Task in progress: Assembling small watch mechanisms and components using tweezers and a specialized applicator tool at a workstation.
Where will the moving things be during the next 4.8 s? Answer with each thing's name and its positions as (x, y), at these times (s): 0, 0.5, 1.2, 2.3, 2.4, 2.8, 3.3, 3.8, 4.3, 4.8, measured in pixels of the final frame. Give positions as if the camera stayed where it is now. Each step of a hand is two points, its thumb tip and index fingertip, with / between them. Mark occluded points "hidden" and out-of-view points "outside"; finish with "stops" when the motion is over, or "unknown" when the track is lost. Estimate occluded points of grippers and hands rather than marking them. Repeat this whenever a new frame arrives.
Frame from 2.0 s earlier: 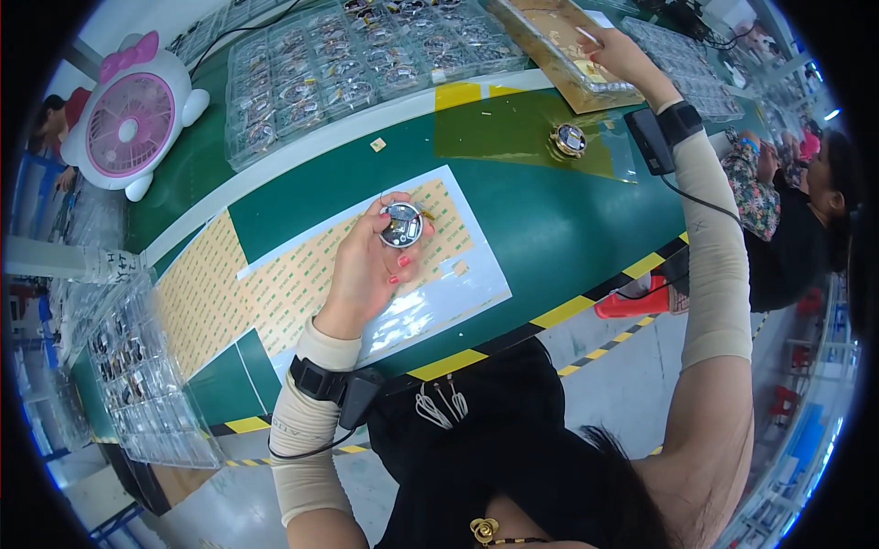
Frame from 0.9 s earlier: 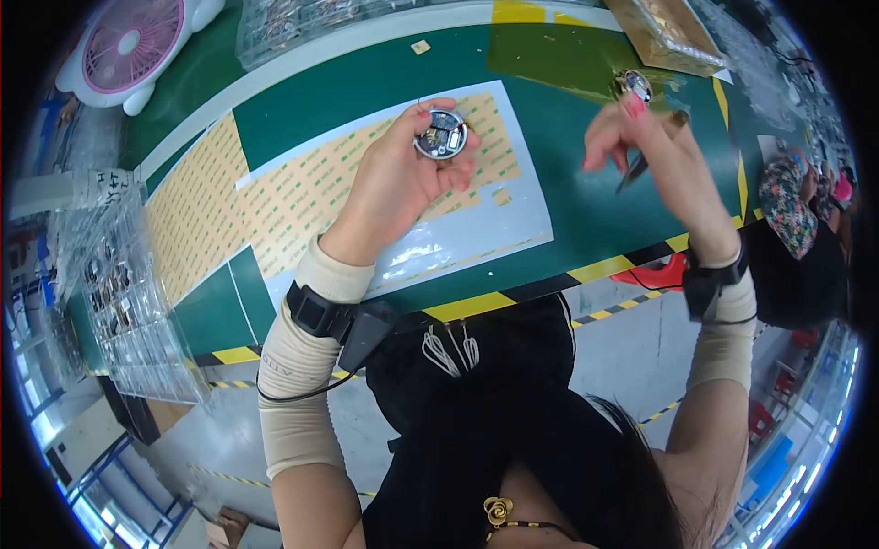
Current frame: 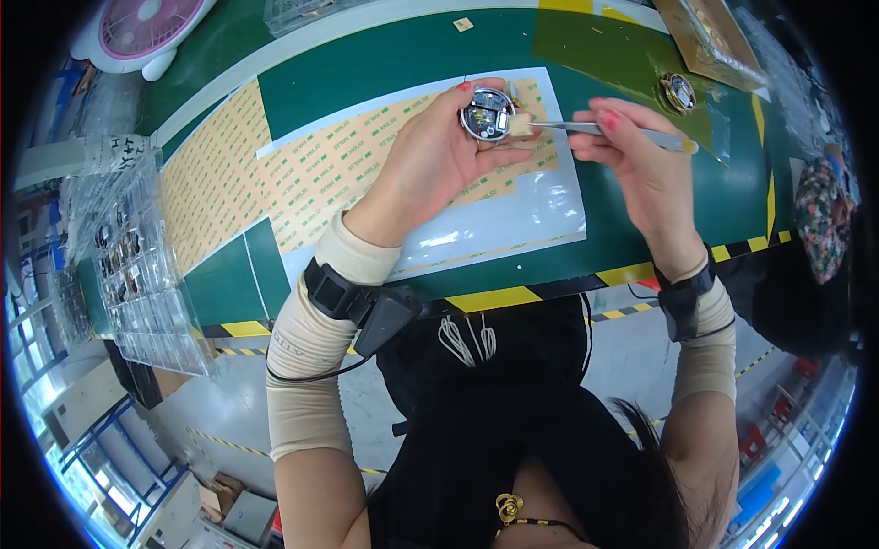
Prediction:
silver watch case: (488, 115) (460, 102) (460, 88) (479, 97) (475, 102) (490, 103) (492, 132) (471, 100) (467, 104) (475, 97)
metal tweezers: (608, 132) (579, 101) (564, 110) (643, 45) (724, 40) (689, 60) (626, 100) (542, 157) (519, 140) (515, 152)
small beige adhesive square: (521, 125) (497, 113) (465, 98) (571, 16) outside hidden hidden hidden hidden hidden
left hand: (466, 88)/(510, 91) (462, 96)/(482, 77) (436, 72)/(483, 60) (449, 85)/(489, 70) (447, 90)/(486, 73) (463, 93)/(495, 73) (481, 108)/(505, 99) (456, 84)/(459, 76) (466, 94)/(462, 79) (478, 101)/(486, 76)
right hand: (607, 121)/(585, 111) (546, 102)/(537, 77) (535, 120)/(523, 100) (650, 40)/(626, 25) (723, 34)/(707, 17) (672, 33)/(661, 10) (530, 119)/(498, 90) (530, 117)/(522, 96) (526, 111)/(504, 88) (516, 118)/(506, 102)

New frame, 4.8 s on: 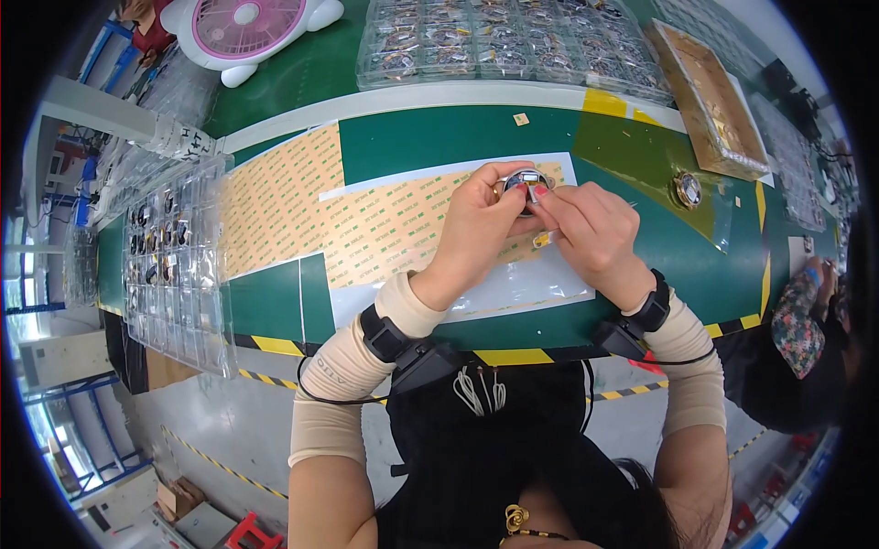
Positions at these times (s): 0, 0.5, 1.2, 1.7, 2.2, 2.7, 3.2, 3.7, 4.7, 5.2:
silver watch case: (526, 189) (526, 186) (531, 204) (523, 189) (687, 190) (759, 229) stops
metal tweezers: (548, 236) hidden hidden hidden hidden hidden (503, 115) (730, 186) (751, 124) (750, 192)
gold watch case: (685, 189) (685, 189) (685, 189) (685, 189) (682, 189) (756, 233) stops
left hand: (524, 190)/(532, 169) (523, 191)/(538, 163) (532, 205)/(556, 186) (516, 182)/(531, 160) (536, 200)/(549, 178) (543, 210)/(556, 191) (558, 237)/(574, 220) (546, 229)/(565, 215) unknown
right hand: (552, 208)/(547, 195) (552, 202)/(551, 179) (541, 211)/(555, 199) (536, 216)/(550, 191) (676, 193)/(698, 191) (751, 216)/(765, 218) (527, 124)/(519, 115) (727, 194)/(726, 192) (738, 127)/(743, 125) (747, 194)/(750, 198)

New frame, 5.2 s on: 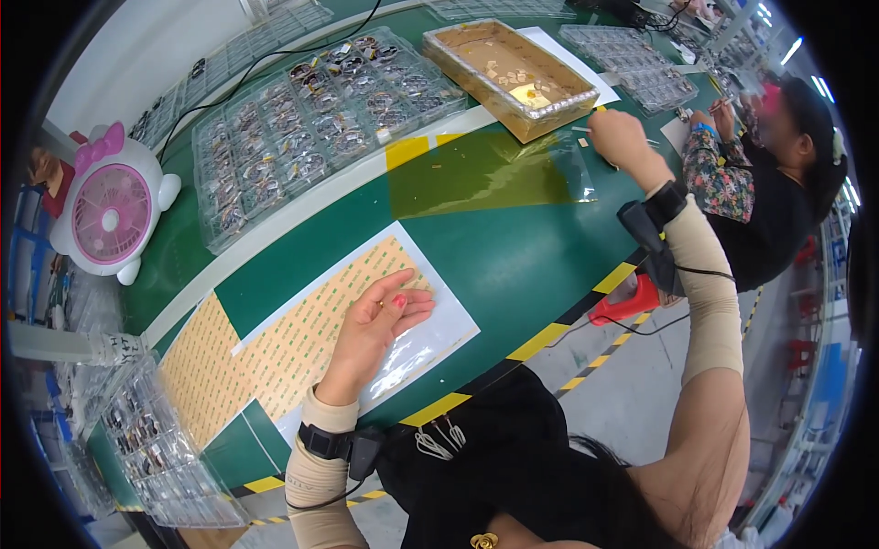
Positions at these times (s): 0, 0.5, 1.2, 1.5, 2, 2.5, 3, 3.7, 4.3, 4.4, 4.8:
metal tweezers: (593, 122) (589, 98) (605, 137) (587, 65) (362, 69) (378, 92) (456, 212) (465, 266) (426, 268) (430, 247) (444, 216)
silver watch case: hidden hidden hidden hidden hidden (308, 83) (363, 250) (378, 270) (378, 277) (380, 275) (353, 275)
small beige adhesive square: hidden hidden hidden hidden hidden hidden hidden (410, 307) (371, 281) (377, 276) hidden
right hand: (592, 126)/(597, 127) (591, 112)/(595, 115) (589, 142)/(590, 138) (584, 67)/(588, 65) (350, 76)/(357, 71) (354, 104)/(360, 95) (435, 173)/(424, 203) (452, 264)/(438, 262) (423, 265)/(407, 261) (425, 252)/(409, 246) (443, 211)/(427, 207)

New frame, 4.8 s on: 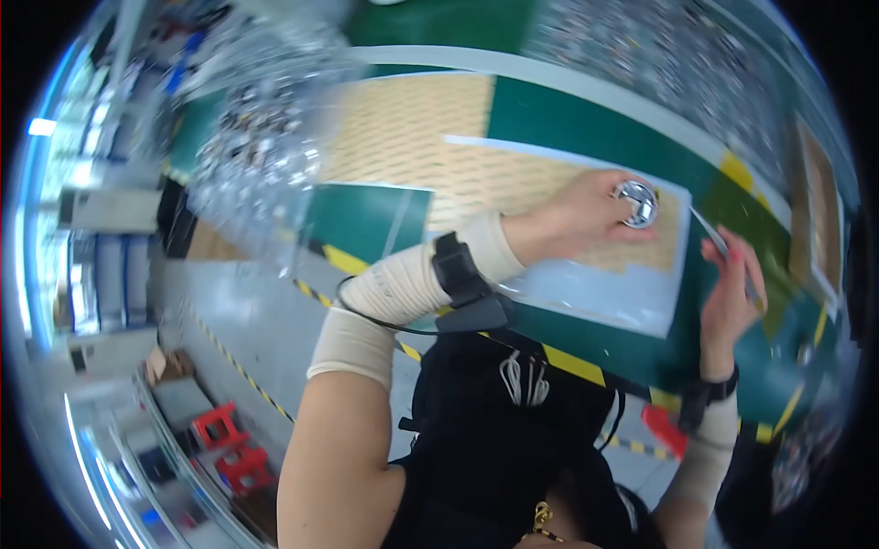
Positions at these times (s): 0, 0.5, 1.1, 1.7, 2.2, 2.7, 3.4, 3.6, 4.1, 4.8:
metal tweezers: (725, 251) (712, 247) (702, 253) (697, 271) (701, 267) (724, 280) (689, 293) (709, 258) (692, 288) (709, 264)
silver watch case: (633, 205) (245, 147) hidden hidden hidden hidden hidden hidden hidden hidden
gold watch case: hidden hidden hidden hidden (676, 6) (669, 152) (641, 212) (643, 214) (644, 214) (634, 214)
small beige adhesive square: hidden hidden hidden hidden hidden hidden hidden hidden (624, 269) (628, 244)
left hand: (625, 198)/(641, 187) (254, 139)/(253, 126) (308, 56)/(300, 48) (674, 9)/(671, 3) (681, 8)/outside (661, 138)/(680, 154) (630, 187)/(654, 201) (630, 192)/(654, 203) (630, 191)/(655, 201) (636, 216)/(651, 203)
right hand: (730, 249)/(721, 230) (722, 247)/(710, 233) (710, 248)/(698, 238) (691, 263)/(687, 255) (695, 262)/(695, 251) (733, 273)/(722, 261) (696, 282)/(683, 266) (717, 251)/(705, 233) (697, 273)/(684, 254) (702, 257)/(706, 240)

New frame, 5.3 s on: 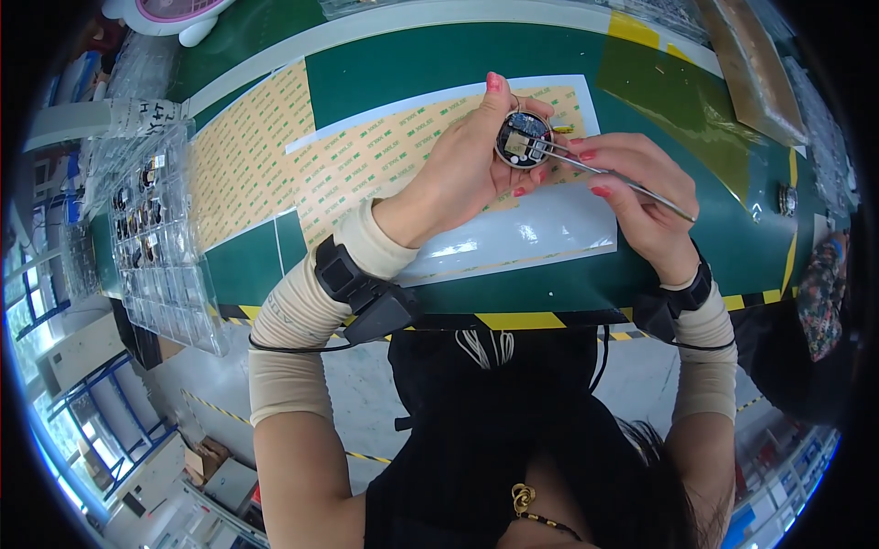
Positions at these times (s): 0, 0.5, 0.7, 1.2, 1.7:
metal tweezers: (614, 176) (610, 153) (613, 139) (803, 101) (585, 115)
small beige adhesive square: (516, 143) (519, 145) (514, 138) (771, 48) (711, 211)
left hand: (488, 74)/(549, 122) (486, 70)/(547, 125) (478, 69)/(542, 115) (493, 85)/(536, 109) (524, 119)/(555, 110)
right hand: (598, 180)/(591, 157) (614, 142)/(587, 127) (616, 126)/(587, 114) (814, 108)/(801, 81) (582, 122)/(565, 100)

